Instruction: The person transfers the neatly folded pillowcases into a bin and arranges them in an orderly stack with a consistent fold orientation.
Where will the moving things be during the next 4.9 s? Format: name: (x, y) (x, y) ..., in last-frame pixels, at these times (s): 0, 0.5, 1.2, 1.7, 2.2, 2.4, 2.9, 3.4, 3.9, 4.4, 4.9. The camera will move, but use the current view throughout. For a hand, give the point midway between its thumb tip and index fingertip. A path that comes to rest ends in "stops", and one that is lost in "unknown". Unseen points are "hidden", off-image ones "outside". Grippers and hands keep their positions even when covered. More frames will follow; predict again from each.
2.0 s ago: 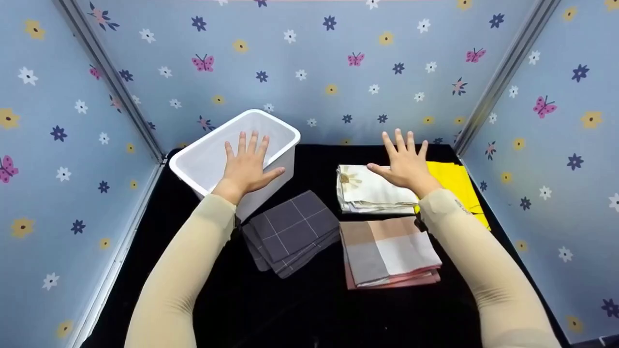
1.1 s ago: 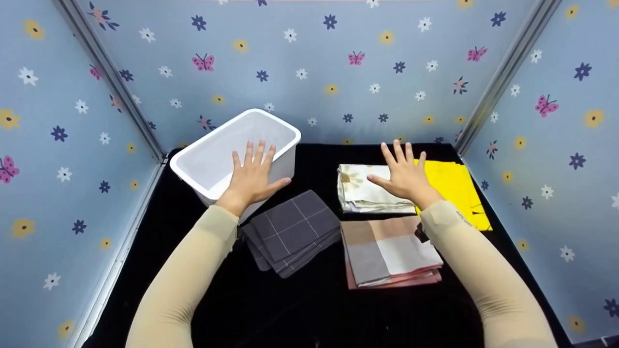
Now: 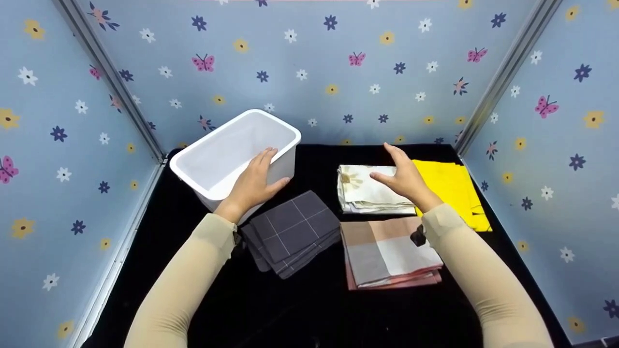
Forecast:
left hand: (276, 160) (277, 169) (281, 184) (281, 190) (278, 196) (277, 198) (276, 202) (274, 205) (272, 208) (268, 212) (267, 212)
right hand: (370, 155) (364, 160) (353, 170) (346, 176) (337, 184) (334, 187) (328, 196) (321, 204) (318, 209) (318, 216) (319, 218)

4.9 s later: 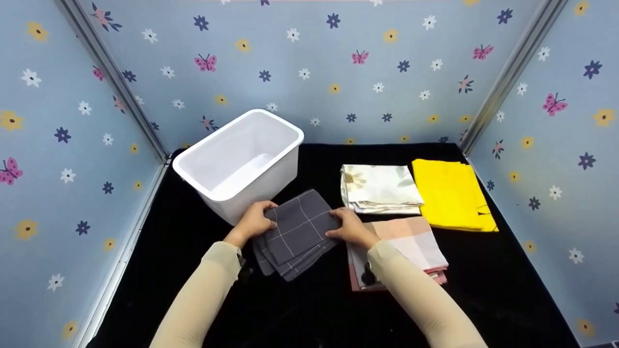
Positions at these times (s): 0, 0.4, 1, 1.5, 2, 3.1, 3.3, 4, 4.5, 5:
dark gray grid-pattern pillowcase: (296, 233) (298, 232) (301, 235) (302, 237) (301, 238) (301, 235) (301, 230) (306, 212) (311, 197) (317, 189)
left hand: (270, 212) (278, 210) (281, 214) (282, 219) (279, 217) (266, 226) (268, 220) (274, 196) (281, 173) (299, 159)
right hand: (322, 219) (322, 218) (324, 199) (320, 193) (327, 204) (329, 202) (330, 197) (339, 184) (345, 179) (344, 180)

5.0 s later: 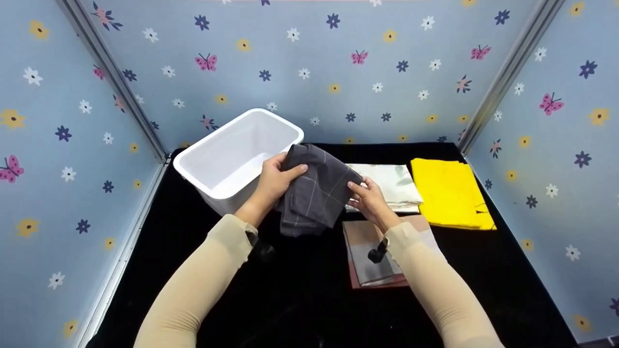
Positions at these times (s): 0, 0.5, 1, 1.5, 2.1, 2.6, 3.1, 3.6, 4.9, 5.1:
dark gray grid-pattern pillowcase: (317, 188) (317, 177) (306, 182) (306, 185) (299, 181) (290, 173) (279, 162) (263, 147) (236, 135) (235, 138)
left hand: (299, 158) (297, 141) (274, 145) (268, 156) (259, 153) (246, 145) (234, 141) (219, 131) (189, 125) (187, 129)
right hand: (344, 178) (328, 187) (330, 187) (335, 185) (329, 178) (326, 169) (319, 147) (310, 134) (281, 129) (279, 132)

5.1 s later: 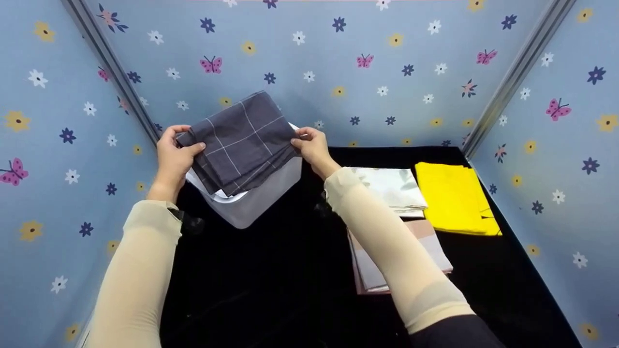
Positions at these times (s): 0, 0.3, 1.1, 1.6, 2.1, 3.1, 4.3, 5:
dark gray grid-pattern pillowcase: (241, 142) (240, 151) (239, 154) (251, 172) stops
left hand: (192, 132) (191, 141) (196, 147) (193, 149) (201, 147) (223, 144) (259, 148) (280, 159)
right hand: (284, 136) (281, 141) (283, 144) (285, 138) (296, 138) (308, 139) (331, 146) (343, 153)

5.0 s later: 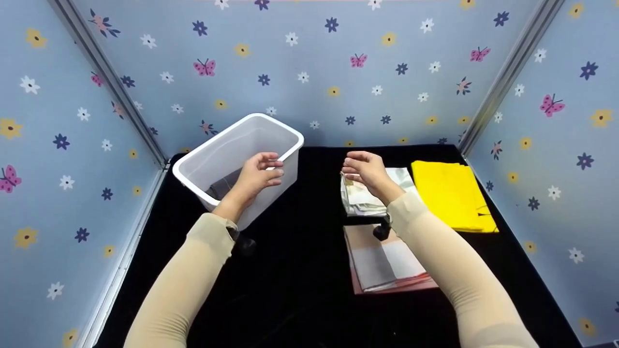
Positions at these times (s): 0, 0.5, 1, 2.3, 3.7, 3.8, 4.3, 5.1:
left hand: (275, 161) (280, 170) (285, 182) (305, 202) (335, 222) (336, 223) (340, 225) (348, 230)
right hand: (338, 153) (345, 160) (351, 170) (367, 190) (392, 208) (395, 211) (404, 214) (403, 223)

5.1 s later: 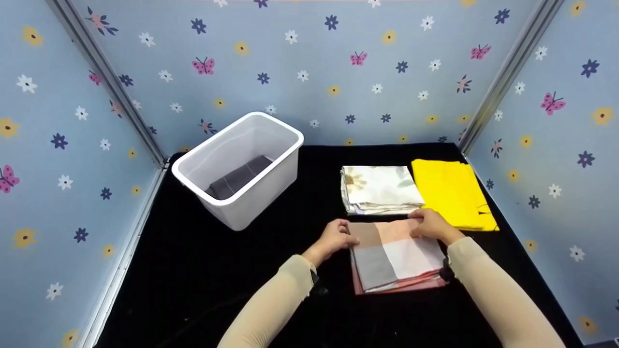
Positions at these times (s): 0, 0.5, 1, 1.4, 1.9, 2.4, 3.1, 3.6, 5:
pink, gray and white checked pillowcase: (396, 255) (396, 256) (395, 250) (390, 241) (379, 229) (366, 219) (349, 213) (336, 203) (321, 197)
left hand: (348, 229) (354, 237) (353, 232) (349, 223) (337, 212) (330, 194) (317, 181) (307, 168) (278, 163)
right hand: (403, 221) (403, 224) (404, 215) (401, 203) (395, 196) (389, 195) (375, 203) (357, 205) (348, 201)

